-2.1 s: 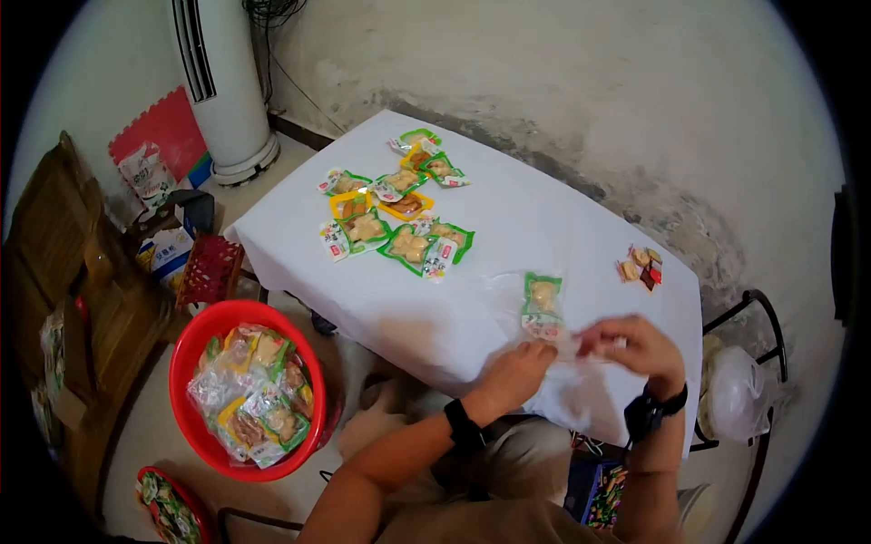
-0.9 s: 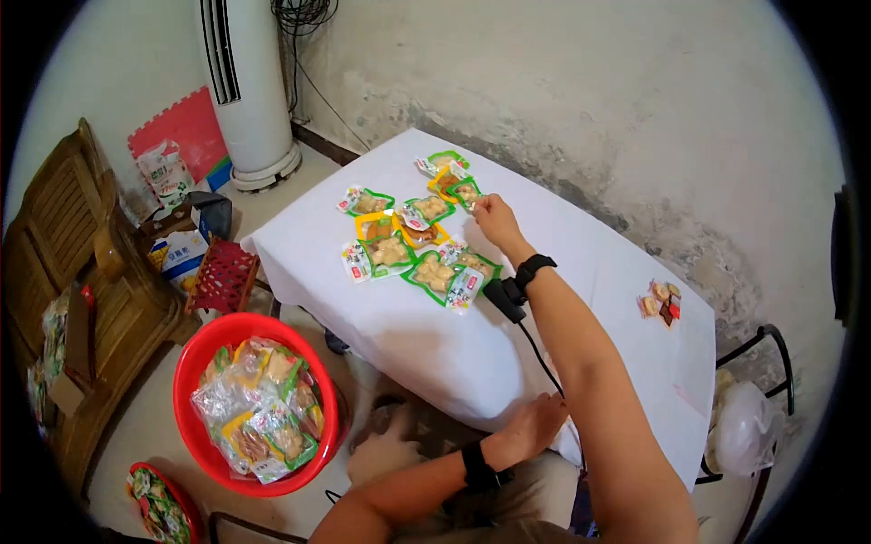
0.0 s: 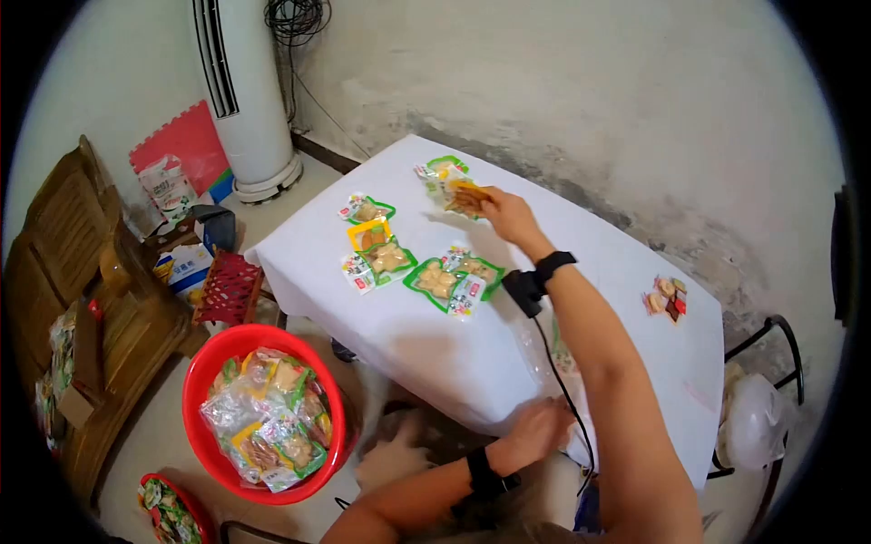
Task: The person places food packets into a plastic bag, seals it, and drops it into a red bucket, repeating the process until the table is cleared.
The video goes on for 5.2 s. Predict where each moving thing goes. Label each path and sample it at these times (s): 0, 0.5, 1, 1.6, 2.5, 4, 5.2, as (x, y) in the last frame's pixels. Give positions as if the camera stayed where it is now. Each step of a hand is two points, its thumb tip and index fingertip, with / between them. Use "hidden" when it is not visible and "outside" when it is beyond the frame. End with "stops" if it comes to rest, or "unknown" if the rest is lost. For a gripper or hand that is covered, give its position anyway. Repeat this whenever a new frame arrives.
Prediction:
clear zip bag: (547, 356) (573, 365) (586, 369) (582, 373) (577, 365) (561, 362) (554, 362)
yellow food packet: (465, 200) (630, 332) (615, 449) (557, 359) (524, 350) stops
green food packet: (446, 189) (625, 325) (650, 344) (650, 344) (632, 323) (557, 369) (537, 340)
left hand: (565, 419)/(570, 410) (576, 416)/(571, 418) (587, 408)/(589, 402) (583, 419)/(594, 408) (578, 418)/(574, 416) (576, 415)/(594, 400) (572, 416)/(578, 402)
right hand: (483, 201)/(480, 190) (647, 339)/(645, 316) (647, 445)/(638, 439) (585, 386)/(576, 379) (632, 339)/(648, 334) (576, 393)/(569, 378) (604, 307)/(591, 302)

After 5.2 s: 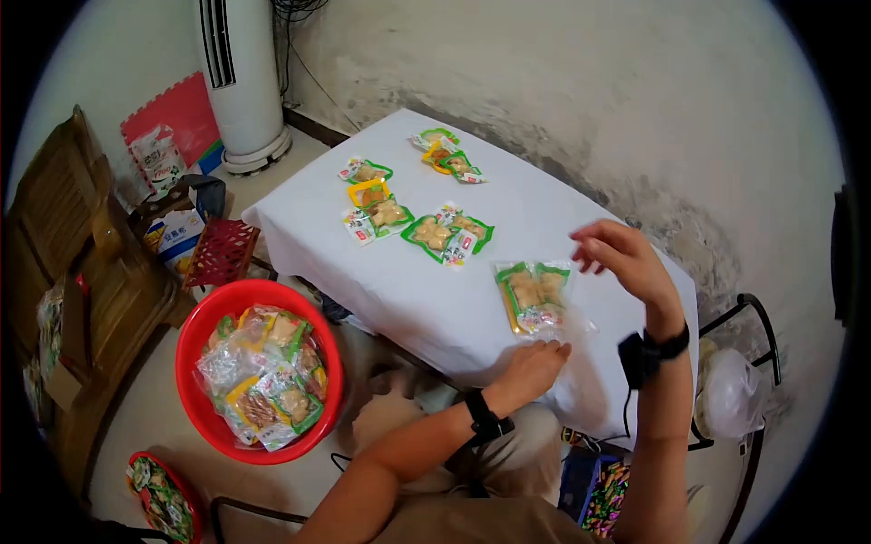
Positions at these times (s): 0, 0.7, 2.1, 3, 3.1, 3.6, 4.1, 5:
clear zip bag: (542, 307) (540, 297) (553, 268) (550, 318) (558, 319) (567, 318) (569, 314) (564, 320)
light green food packet: (434, 139) (434, 139) (435, 138) (642, 366) (638, 381) (608, 393) (563, 309) (569, 300)
yellow food packet: (369, 193) (373, 193) (426, 207) stops
green food packet: (381, 218) (370, 221) (453, 234) stops
left hand: (560, 358)/(565, 346) (556, 378)/(559, 348) (512, 355)/(516, 335) (562, 362)/(563, 357) (570, 360)/(573, 351) (590, 353)/(594, 338) (583, 347)/(594, 330) (565, 376)/(577, 357)
right hand: (588, 240)/(576, 239) (385, 239)/(370, 216) (415, 159)/(419, 152) (672, 371)/(670, 369) (661, 388)/(661, 387) (634, 404)/(628, 396) (571, 333)/(568, 321) (595, 362)/(618, 343)

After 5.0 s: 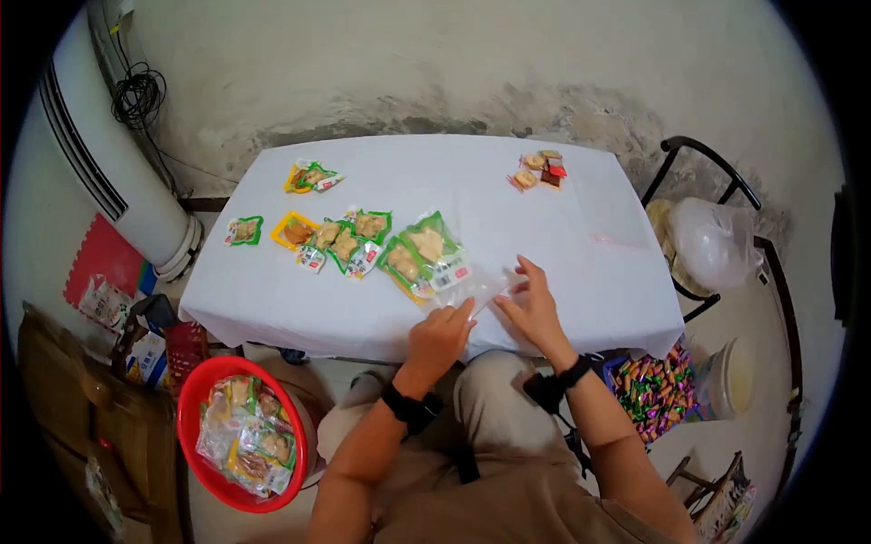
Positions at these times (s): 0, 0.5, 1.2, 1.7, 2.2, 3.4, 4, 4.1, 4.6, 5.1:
clear zip bag: (440, 269) (445, 273) (428, 245) (450, 265) (461, 272) (459, 275) (452, 278) (457, 278) (327, 327) (189, 410)
yellow food packet: (407, 284) (404, 289) (411, 285) (435, 294) (436, 298) (434, 306) (432, 312) (433, 308) (337, 364) hidden
light green food packet: (433, 249) (443, 251) (462, 273) (487, 301) (491, 301) (491, 306) (487, 306) (488, 307) (358, 348) (170, 404)
left hand: (472, 322)/(471, 298) (434, 327)/(438, 309) (364, 203)/(366, 196) (376, 237)/(374, 226) (439, 220)/(433, 210) (451, 216)/(448, 201) (420, 230)/(410, 230) (405, 247)/(395, 246) (240, 361)/(239, 358) (174, 464)/(170, 457)
right hand: (500, 293)/(518, 262) (503, 276)/(494, 265) (491, 177)/(489, 177) (483, 184)/(478, 186) (478, 190)/(472, 192) (475, 201)/(466, 199) (479, 201)/(476, 199) (486, 198)/(484, 199) (315, 251)/(321, 252) (198, 389)/(200, 387)

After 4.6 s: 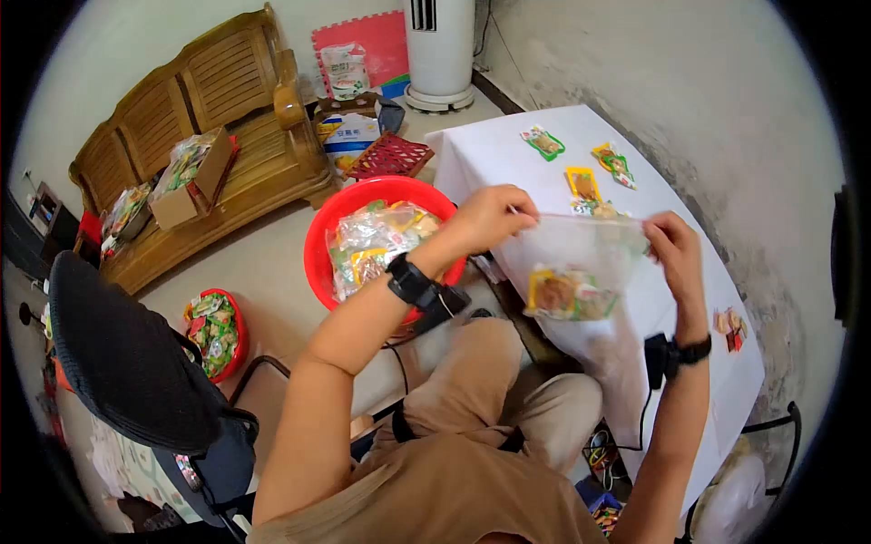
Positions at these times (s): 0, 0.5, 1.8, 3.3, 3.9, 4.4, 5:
clear zip bag: (580, 267) (381, 196) (364, 241) stops
light green food packet: (595, 299) (382, 176) hidden hidden hidden hidden hidden
small red basin of packets: (214, 335) (214, 335) (214, 333) (296, 334) (288, 328) stops
left hand: (533, 220)/(531, 218) (328, 209)/(332, 202) (250, 357)/(244, 359) (314, 379)/(314, 379) (315, 371)/(320, 373) (276, 327)/(278, 327) (281, 331)/(281, 329)
right hand: (647, 224)/(645, 228) (423, 194)/(423, 195) (502, 265)/(502, 271) (516, 280)/(514, 284) (531, 299)/(526, 303) (515, 299)/(509, 301) (516, 308)/(510, 308)

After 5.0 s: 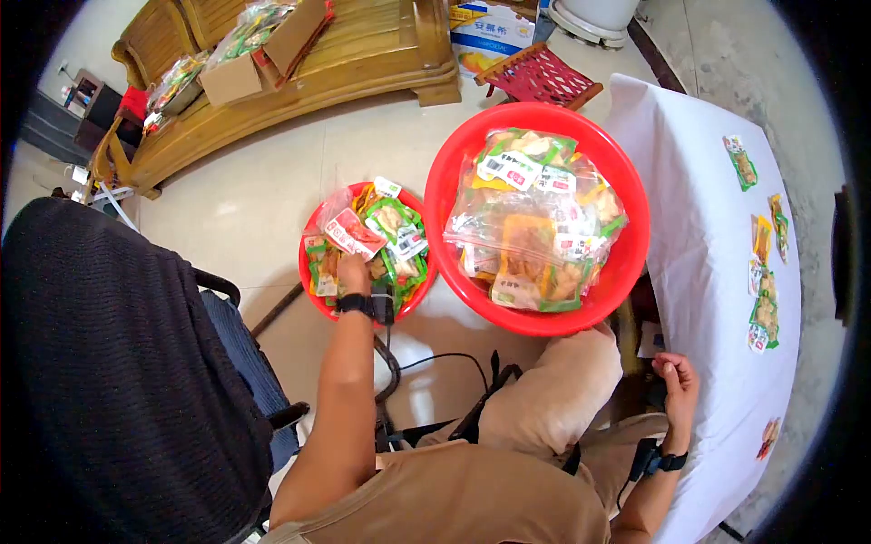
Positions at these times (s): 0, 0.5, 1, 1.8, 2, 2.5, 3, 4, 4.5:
red food packet: (354, 234) (365, 226) (406, 227) (394, 265) (398, 267) (398, 265) (414, 280) (372, 243) (488, 207)
red food packet: hidden hidden hidden hidden hidden hidden hidden (394, 252) (524, 270)
light green food packet: hidden hidden hidden hidden hidden hidden (387, 273) (340, 222) (495, 156)
left hand: (357, 257)/(358, 253) (374, 249)/(373, 248) (399, 244)/(404, 245) (367, 278)/(364, 277) (370, 280)/(367, 277) (372, 274)/(367, 275) (401, 290)/(404, 287) (353, 256)/(357, 254) (470, 237)/(478, 213)
right hand: (667, 361)/(660, 356) (666, 372)/(661, 367) (669, 373)/(662, 369) (673, 394)/(665, 390) (675, 390)/(666, 386) (664, 384)/(657, 380) (659, 382)/(651, 380) (661, 390)/(652, 387) (691, 435)/(689, 424)

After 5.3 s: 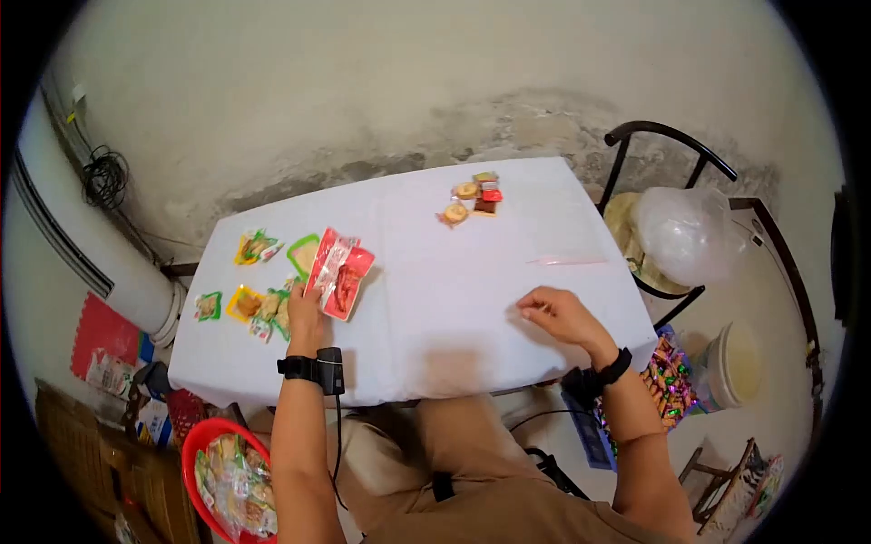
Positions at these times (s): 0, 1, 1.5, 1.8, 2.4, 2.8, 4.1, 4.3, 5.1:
red food packet: (346, 279) (357, 270) (357, 270) (357, 270) (357, 270) (357, 270) (482, 331) (476, 330) (444, 303)
clear zip bag: (561, 228) (561, 231) (420, 278) (394, 286) (376, 287) (376, 287) (386, 297) (394, 298) (394, 305)
left hand: (320, 282)/(316, 279) (365, 342)/(358, 325) (407, 339)/(395, 315) (400, 332)/(398, 328) (387, 321)/(385, 318) (380, 314)/(380, 304) (407, 327)/(405, 321) (416, 333)/(415, 319) (433, 340)/(435, 324)
right hand: (525, 311)/(520, 305) (578, 244)/(579, 242) (441, 314)/(441, 312) (417, 326)/(421, 322) (419, 324)/(411, 317) (428, 341)/(428, 336) (498, 297)/(505, 304) (502, 314)/(507, 318) (477, 321)/(472, 316)

